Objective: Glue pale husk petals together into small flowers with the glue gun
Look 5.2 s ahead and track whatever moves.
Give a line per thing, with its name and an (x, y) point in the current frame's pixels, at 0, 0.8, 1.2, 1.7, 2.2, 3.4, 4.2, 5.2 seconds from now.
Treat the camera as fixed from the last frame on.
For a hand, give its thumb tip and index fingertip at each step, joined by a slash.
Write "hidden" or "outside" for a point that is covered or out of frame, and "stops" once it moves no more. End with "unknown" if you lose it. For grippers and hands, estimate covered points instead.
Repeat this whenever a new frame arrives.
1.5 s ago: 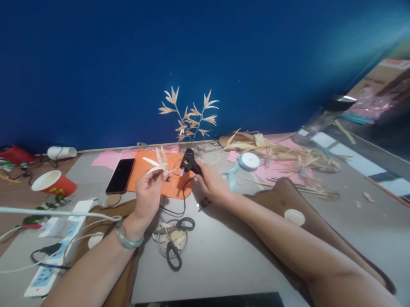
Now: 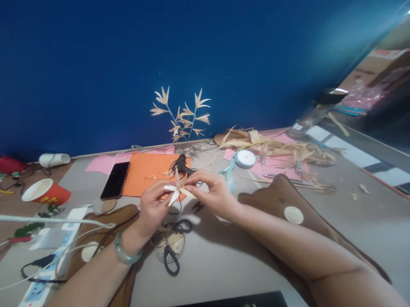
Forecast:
right hand: (186, 186)/(183, 187) (184, 189)/(183, 191) (184, 191)/(182, 191) (184, 191)/(180, 190) (183, 192)/(180, 190) (183, 194)/(185, 195) (184, 194)/(186, 196) (186, 191)/(186, 193)

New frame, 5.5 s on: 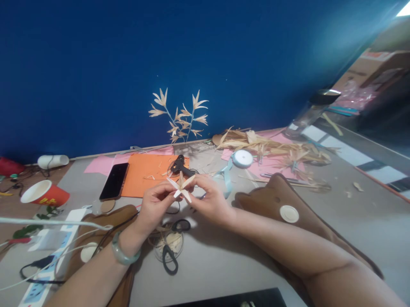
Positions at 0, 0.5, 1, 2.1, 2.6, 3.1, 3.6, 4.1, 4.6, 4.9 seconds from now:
pale husk flower: (180, 188) (177, 184) (176, 186) (177, 185) (177, 181) (177, 183) (180, 191) (177, 191) (174, 191) (173, 194)
right hand: (184, 191)/(185, 194) (184, 192)/(180, 189) (187, 195)/(179, 193) (186, 194)/(180, 193) (187, 196)/(178, 188) (190, 194)/(181, 189) (189, 187)/(194, 192) (192, 186)/(196, 192) (192, 189)/(197, 194) (192, 192)/(198, 196)

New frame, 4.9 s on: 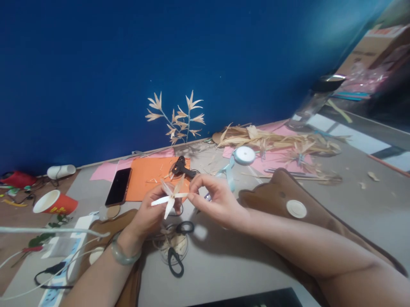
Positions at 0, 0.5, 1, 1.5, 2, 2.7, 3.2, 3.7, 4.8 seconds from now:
pale husk flower: (172, 197) (173, 195) (176, 196) (177, 196) (175, 198) (171, 186) (167, 183) (166, 186) (175, 195)
left hand: (179, 199)/(176, 202) (176, 200)/(173, 197) (176, 196)/(174, 194) (177, 197)/(175, 196) (177, 200)/(175, 199) (173, 191)/(173, 191) (169, 188)/(169, 187) (170, 188)/(174, 191) unknown
right hand: (190, 194)/(196, 198) (187, 199)/(194, 195) (177, 206)/(184, 214) (178, 206)/(185, 215) (185, 209)/(192, 215) (183, 187)/(186, 192) (178, 202)/(183, 206) (177, 198)/(186, 202) (181, 200)/(180, 204)

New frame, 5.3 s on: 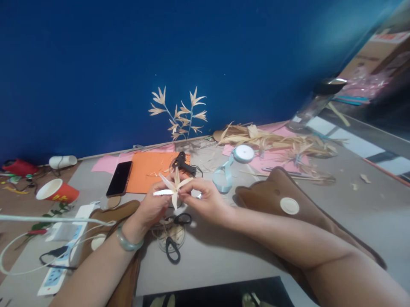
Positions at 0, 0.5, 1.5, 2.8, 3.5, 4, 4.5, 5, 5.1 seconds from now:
pale husk flower: (176, 190) (176, 193) (166, 173) (169, 175) (162, 166) stops
left hand: (181, 196)/(183, 182) (182, 197)/(179, 184) (172, 178)/(170, 177) (172, 178)/(172, 178) (165, 173)/(163, 174) (167, 174)/(167, 176) (164, 173)/(163, 174) (166, 174)/(165, 173) (167, 174)/(165, 174)
right hand: (180, 194)/(179, 199) (179, 196)/(177, 200) (182, 180)/(182, 185) (177, 221)/(185, 220) (181, 200)/(176, 201) (184, 203)/(183, 207) (192, 174)/(190, 175) (197, 178)/(196, 184) (199, 178)/(200, 188)

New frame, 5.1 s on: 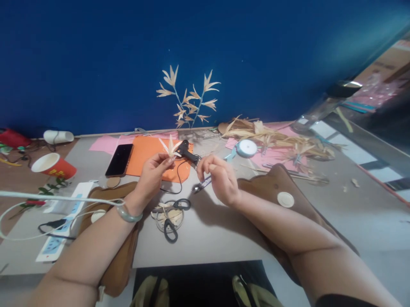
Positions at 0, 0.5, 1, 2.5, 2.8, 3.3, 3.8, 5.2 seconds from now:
right hand: (207, 164)/(207, 174) (190, 177)/(190, 176) (198, 170)/(202, 174) (187, 176)/(185, 184) (184, 184)/(182, 186) (191, 170)/(199, 180) (184, 185)/(184, 186) (235, 227)/(210, 203)

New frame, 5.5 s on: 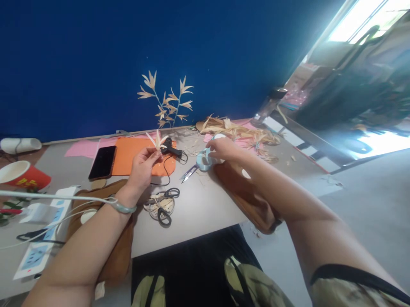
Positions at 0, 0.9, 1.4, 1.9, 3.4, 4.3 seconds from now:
light blue ribbon: (204, 159) (207, 144) (210, 141) (207, 155) (177, 152) (164, 152)
right hand: (210, 154)/(207, 148) (213, 122)/(210, 121) (217, 117)/(216, 117) (217, 145)/(213, 141) (178, 152)/(180, 151) (174, 152)/(169, 152)

